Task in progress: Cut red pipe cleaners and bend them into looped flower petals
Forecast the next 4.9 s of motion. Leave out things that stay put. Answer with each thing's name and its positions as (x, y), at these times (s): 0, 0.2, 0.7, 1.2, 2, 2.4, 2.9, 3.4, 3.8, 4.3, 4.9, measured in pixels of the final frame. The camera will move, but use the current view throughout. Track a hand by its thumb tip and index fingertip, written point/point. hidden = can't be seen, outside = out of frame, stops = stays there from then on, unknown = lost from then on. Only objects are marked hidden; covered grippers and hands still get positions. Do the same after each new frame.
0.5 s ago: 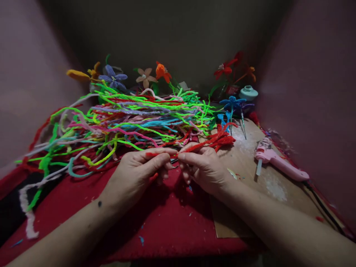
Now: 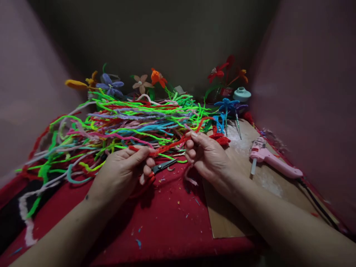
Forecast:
red pipe cleaner: (174, 145) (169, 144) (163, 135) (159, 146) (159, 157) (174, 142) (166, 139) (162, 146) (160, 152) (166, 139) (159, 139)
left hand: (151, 150)/(154, 154) (146, 147)/(144, 152) (120, 141)/(124, 139) (111, 136)/(117, 129) (122, 137)/(128, 138) (170, 145)/(177, 140) (153, 125)/(153, 127) (147, 126)/(147, 130) (150, 128)/(150, 132) (146, 117)/(151, 121) (170, 147)/(173, 145)
right hand: (191, 134)/(189, 135) (196, 129)/(195, 130) (205, 120)/(204, 123) (199, 126)/(200, 130) (192, 134)/(190, 140) (179, 148)/(173, 156) (176, 148)/(170, 155) (172, 160)/(159, 163) (166, 171)/(162, 179) (173, 155)/(173, 163) (176, 152)/(168, 157)

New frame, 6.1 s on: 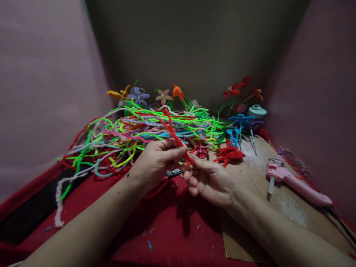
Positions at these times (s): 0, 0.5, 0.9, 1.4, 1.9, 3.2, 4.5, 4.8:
red pipe cleaner: (179, 142) (182, 144) (182, 144) (183, 144) (182, 145) (188, 155) (186, 153) (186, 157)
left hand: (189, 151)/(187, 151) (191, 153)/(189, 156) (192, 151)/(188, 156) (192, 154)/(188, 157) (190, 152)/(186, 158) (192, 149)/(187, 158) (195, 159)/(192, 162) (193, 159)/(192, 157)
right hand: (191, 158)/(186, 163) (189, 166)/(188, 171) (189, 167)/(187, 172) (187, 167)/(187, 173) (185, 167)/(184, 172) (189, 164)/(191, 167) (187, 166)/(189, 171) (191, 165)/(188, 169)

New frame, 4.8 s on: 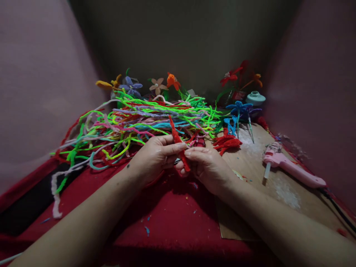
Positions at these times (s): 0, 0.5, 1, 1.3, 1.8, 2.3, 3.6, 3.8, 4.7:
red pipe cleaner: (180, 145) (187, 138) (193, 138) (195, 140) (193, 140) (192, 137) (179, 151) (176, 152) (177, 155)
left hand: (187, 147)/(186, 146) (189, 145)/(184, 147) (194, 156)/(194, 167) (192, 154)/(194, 162) (193, 158)/(190, 163) (192, 154)/(188, 159) (180, 162)/(176, 166) (183, 160)/(174, 164) (186, 156)/(180, 161)
right hand: (185, 154)/(182, 158) (186, 148)/(188, 149) (190, 145)/(191, 148) (193, 143)/(195, 145) (191, 144)/(195, 146) (190, 144)/(192, 144) (184, 164)/(187, 172) (186, 162)/(185, 170) (189, 157)/(186, 166)

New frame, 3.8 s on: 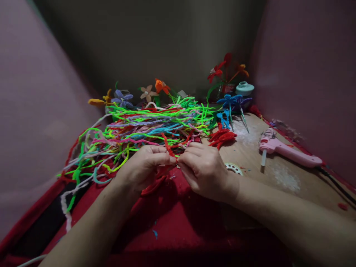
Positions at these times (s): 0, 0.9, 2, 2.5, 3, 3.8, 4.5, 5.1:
red pipe cleaner: (170, 156) (171, 158) (174, 148) (176, 154) (176, 156) (179, 152) (177, 154) (178, 155)
left hand: (178, 163)/(170, 167) (179, 158)/(176, 163) (177, 155)/(172, 165) (176, 153)/(173, 162) (175, 155)/(174, 161) (173, 150)/(176, 153) (177, 158)/(175, 159) (180, 158)/(179, 160)
right hand: (181, 164)/(182, 171) (182, 159)/(181, 167) (181, 153)/(173, 137) (177, 156)/(180, 160) (177, 161)/(180, 164) (181, 159)/(186, 167) (178, 153)/(177, 158) (178, 154)/(181, 157)

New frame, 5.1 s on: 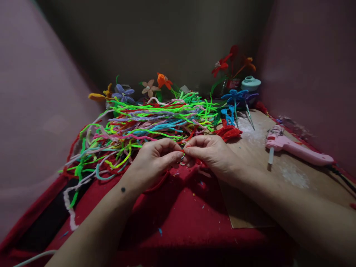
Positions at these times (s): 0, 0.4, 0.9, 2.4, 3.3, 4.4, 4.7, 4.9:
red pipe cleaner: (183, 151) (186, 155) (186, 160) (184, 152) (184, 153) (190, 144) stops
left hand: (185, 155)/(184, 156) (180, 150)/(179, 155) (191, 161)/(184, 163) (189, 161)/(185, 162) (183, 167)/(186, 166) (187, 151)/(185, 152) (186, 147)/(181, 146) (189, 150)/(185, 149)
right hand: (184, 151)/(186, 154) (184, 156)/(183, 158) (184, 151)/(187, 153) (185, 160)/(183, 151) (183, 154)/(185, 154) (189, 144)/(193, 145) (187, 146)/(193, 147) (187, 147)/(193, 147)

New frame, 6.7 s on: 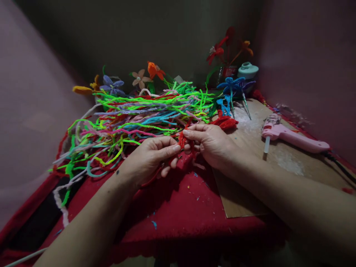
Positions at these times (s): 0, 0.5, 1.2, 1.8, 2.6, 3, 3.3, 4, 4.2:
red pipe cleaner: (182, 140) (178, 134) (180, 131) (179, 132) (181, 134) (181, 132) (178, 135) (175, 147) (173, 148)
left hand: (184, 148)/(177, 157) (178, 141)/(173, 148) (179, 143)/(176, 150) (177, 144)/(176, 151) (182, 146)/(180, 143) (183, 143)/(177, 142) (180, 139)/(178, 142) (176, 139)/(176, 134) (175, 142)/(174, 145)
right hand: (182, 133)/(186, 134) (178, 144)/(181, 147) (182, 134)/(186, 136) (179, 134)/(184, 145) (178, 138)/(187, 148) (177, 138)/(178, 142) (177, 143)/(181, 149) (178, 155)/(180, 163) (177, 156)/(179, 162)

